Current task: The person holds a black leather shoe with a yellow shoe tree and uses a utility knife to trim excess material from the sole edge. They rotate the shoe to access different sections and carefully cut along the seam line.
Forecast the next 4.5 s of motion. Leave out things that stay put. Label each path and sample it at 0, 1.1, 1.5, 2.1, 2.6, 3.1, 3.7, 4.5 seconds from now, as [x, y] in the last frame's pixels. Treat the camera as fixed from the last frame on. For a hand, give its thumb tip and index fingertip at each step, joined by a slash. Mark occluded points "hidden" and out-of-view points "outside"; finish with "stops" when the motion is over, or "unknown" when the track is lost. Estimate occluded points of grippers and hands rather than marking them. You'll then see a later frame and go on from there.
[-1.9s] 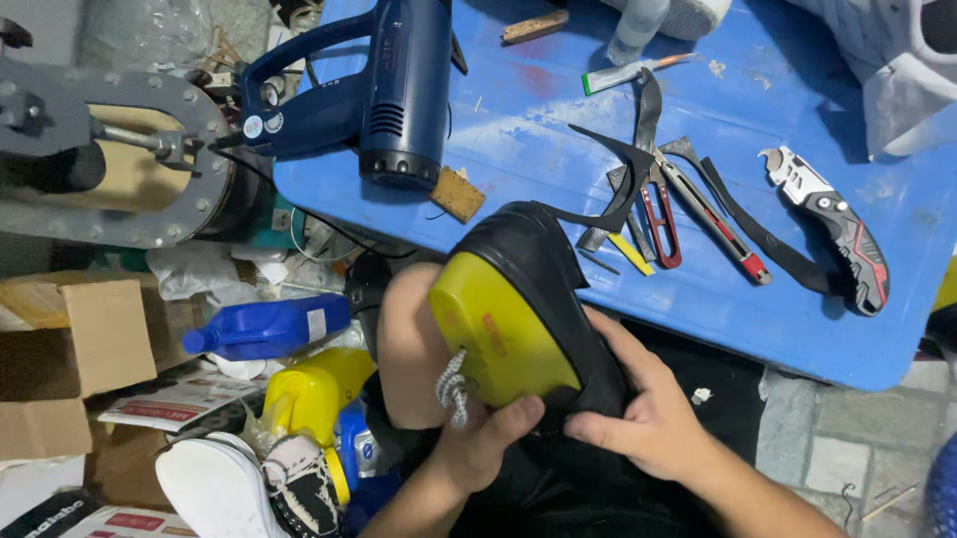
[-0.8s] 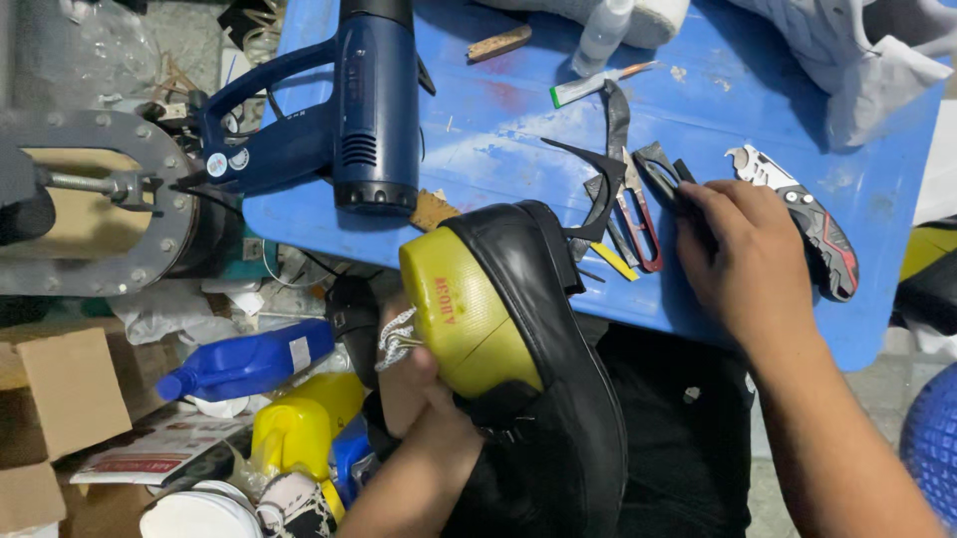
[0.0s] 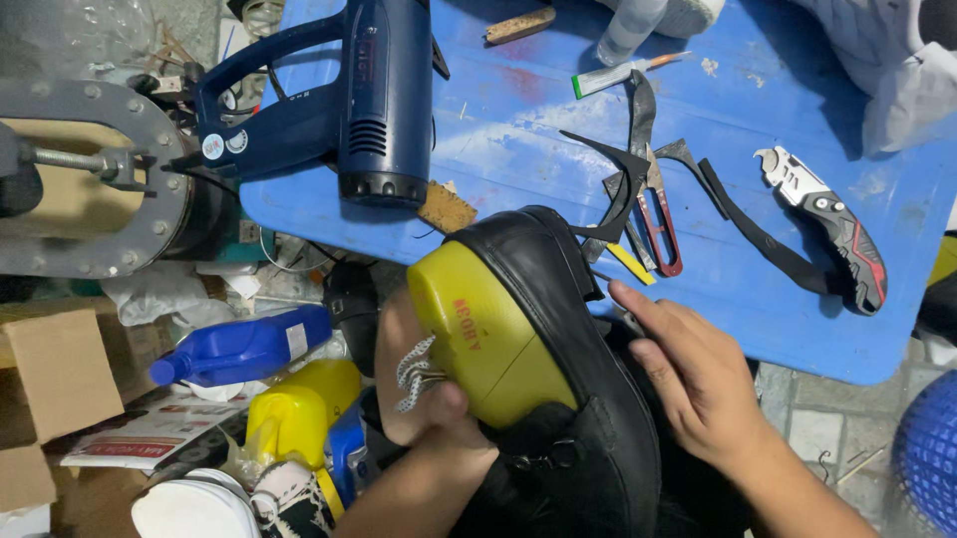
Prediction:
black leather shoe with yellow shoe tree: [541, 359] [545, 365] [550, 370] [550, 371] [546, 375] [518, 364] [508, 361] [511, 356]
slim grey and red snap-off knife: [632, 324] [618, 332] [624, 337] [624, 340] [626, 344] [627, 351] [717, 230] [728, 243]
small yellow blade: [630, 265] [630, 265] [630, 265] [630, 265] [630, 265] [630, 265] [630, 265] [674, 302]
long curved black rubber strip: [755, 239] [755, 239] [755, 239] [755, 239] [755, 239] [755, 239] [748, 188] [760, 211]
left hand: [439, 388]/[520, 281] [450, 390]/[528, 268] [431, 373]/[507, 252] [433, 381]/[502, 257] [444, 407]/[514, 274] [445, 412]/[516, 279] [459, 417]/[522, 282] [453, 430]/[518, 294]
right hand: [634, 346]/[623, 288] [628, 352]/[614, 300] [632, 357]/[622, 307] [629, 359]/[620, 309] [632, 365]/[617, 311] [650, 374]/[628, 327] [739, 264]/[741, 221] [706, 317]/[708, 317]

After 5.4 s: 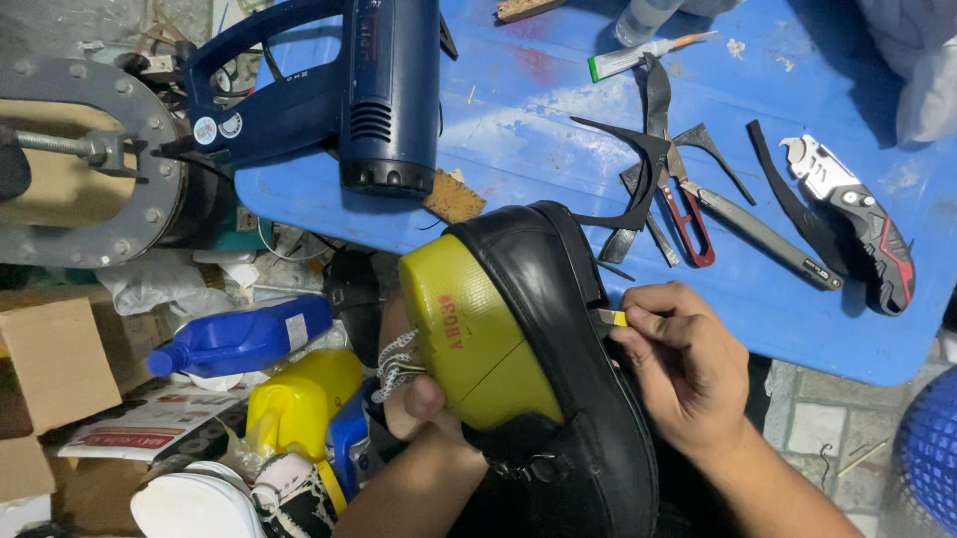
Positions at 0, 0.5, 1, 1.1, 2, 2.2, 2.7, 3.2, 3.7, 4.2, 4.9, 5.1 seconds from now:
black leather shoe with yellow shoe tree: [535, 351] [543, 355] [550, 362] [549, 362] [553, 370] [553, 370] [554, 374] [551, 374] [552, 374] [551, 377] [539, 373] [536, 376]
small yellow blade: [615, 318] [620, 320] [624, 324] [624, 323] [631, 333] [633, 334] [637, 332] [638, 330] [640, 326] [641, 327] [631, 319] [630, 321]
left hand: [473, 416]/[529, 271] [501, 446]/[552, 290] [479, 447]/[520, 277] [475, 445]/[512, 273] [481, 456]/[505, 277] [491, 454]/[512, 280] [539, 457]/[559, 270] [542, 449]/[561, 266] [541, 443]/[566, 265] [545, 435]/[569, 260] [455, 441]/[495, 270] [457, 437]/[496, 268]
right hand: [614, 327]/[648, 324] [620, 326]/[653, 327] [628, 332]/[651, 335] [628, 332]/[649, 331] [635, 338]/[659, 340] [638, 336]/[661, 339] [640, 334]/[664, 337] [641, 334]/[664, 340] [644, 332]/[667, 338] [645, 333]/[669, 336] [641, 328]/[662, 330] [640, 327]/[658, 328]

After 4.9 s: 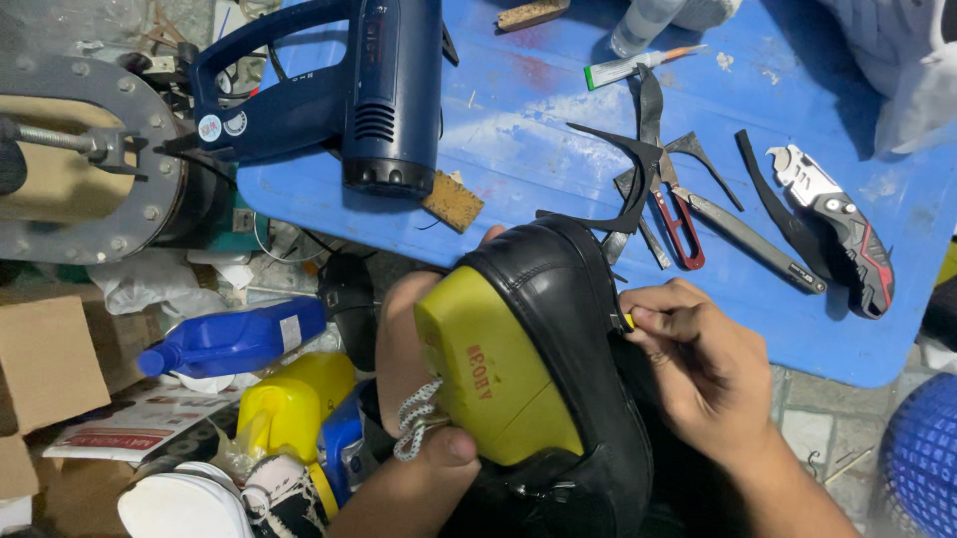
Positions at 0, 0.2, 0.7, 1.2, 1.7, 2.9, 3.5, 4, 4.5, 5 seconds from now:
black leather shoe with yellow shoe tree: [541, 368] [539, 370] [539, 371] [541, 374] [544, 376] [545, 375] [553, 378] [555, 381] stops
small yellow blade: [627, 320] [626, 322] [628, 320] [629, 322] [630, 320] [632, 315] [633, 311] [637, 310] stops
left hand: [462, 430]/[497, 269] [464, 426]/[498, 267] [467, 426]/[504, 267] [489, 430]/[526, 259] [525, 434]/[560, 254] [535, 439]/[574, 254] [537, 435]/[578, 252] [543, 441]/[583, 252] [548, 454]/[592, 255] [558, 457]/[597, 255]
right hand: [636, 329]/[657, 330] [636, 328]/[653, 329] [635, 327]/[651, 325] [636, 326]/[652, 328] [641, 324]/[656, 325] [645, 320]/[660, 319] [644, 316]/[663, 318] [647, 314]/[663, 314] [652, 312]/[671, 314] [657, 313]/[677, 316]

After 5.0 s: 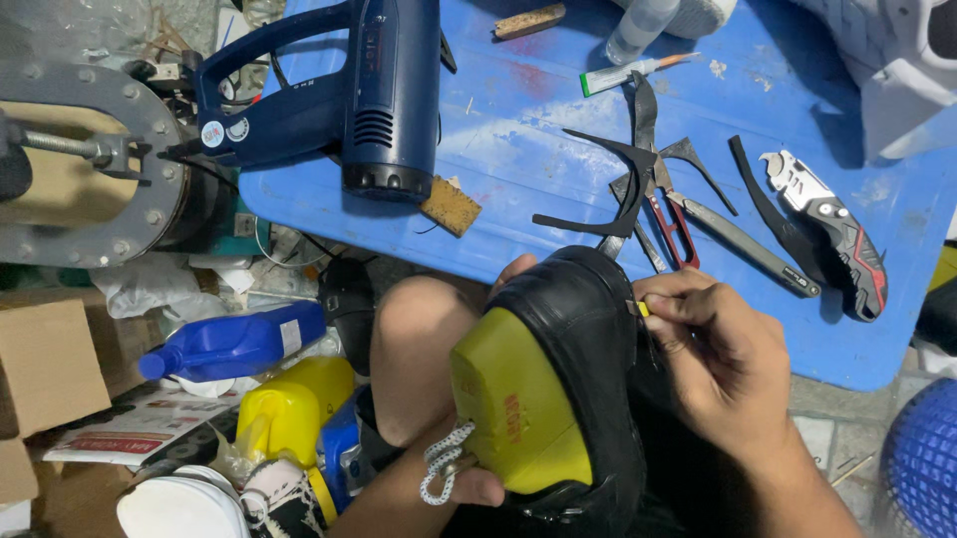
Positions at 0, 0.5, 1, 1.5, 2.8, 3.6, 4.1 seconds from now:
black leather shoe with yellow shoe tree: [556, 384] [559, 385] [546, 377] [536, 321] [581, 283] stops
small yellow blade: [641, 308] [644, 307] [642, 290] [636, 278] [635, 288] stops
left hand: [555, 451]/[595, 255] [557, 448]/[597, 252] [526, 435]/[564, 260] [471, 315]/[501, 290] [631, 297]/[565, 215] [636, 299]/[568, 220] [637, 299]/[569, 222]
right hand: [656, 315]/[675, 317] [653, 313]/[675, 316] [655, 303]/[672, 303] [643, 289]/[656, 290] stops

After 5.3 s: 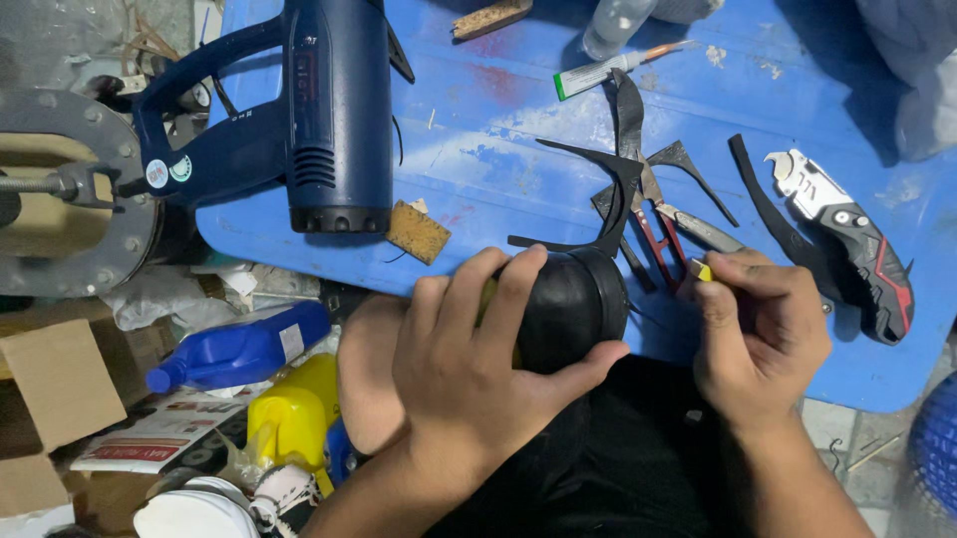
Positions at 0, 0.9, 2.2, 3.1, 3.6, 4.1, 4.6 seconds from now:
black leather shoe with yellow shoe tree: [553, 326] [552, 320] [556, 332] [529, 324] [525, 343] [463, 387] [472, 366]
small yellow blade: [701, 271] [632, 307] [661, 284] [618, 313] [625, 296] [561, 307] [571, 353]
left hand: [613, 339]/[536, 255] [610, 331]/[532, 255] [611, 343]/[536, 263] [532, 350]/[489, 202] [469, 401]/[430, 290] [427, 383]/[391, 308] [492, 405]/[406, 320]
right hand: [696, 287]/[704, 279] [640, 316]/[654, 311] [668, 292]/[680, 291] [587, 340]/[609, 225] [598, 338]/[590, 258] [535, 331]/[526, 286] [537, 387]/[535, 317]

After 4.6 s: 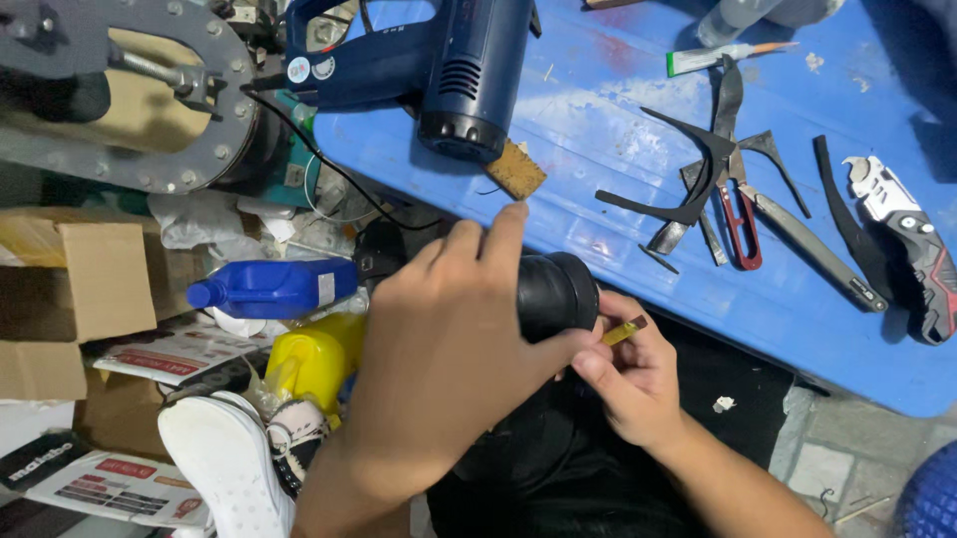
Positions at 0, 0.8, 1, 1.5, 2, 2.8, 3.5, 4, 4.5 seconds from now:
black leather shoe with yellow shoe tree: [541, 321] [565, 313] [566, 313] [562, 330] [562, 334] [564, 344] [570, 353] [577, 361] [578, 381]
small yellow blade: [622, 332] [618, 327] [615, 335] [615, 342] [614, 343] [617, 345] [620, 347] [623, 350] [689, 321]
left hand: [578, 343]/[512, 254] [598, 341]/[535, 294] [601, 345]/[534, 295] [601, 363]/[533, 286] [597, 368]/[534, 286] [597, 382]/[537, 294] [598, 395]/[539, 294] [610, 407]/[550, 306] [608, 448]/[558, 316]
right hand: [586, 359]/[590, 296] [628, 346]/[643, 337] [622, 352]/[637, 343] [622, 360]/[639, 352] [619, 358]/[636, 351] [622, 358]/[638, 350] [625, 356]/[641, 349] [635, 357]/[647, 347] [686, 389]/[658, 293]

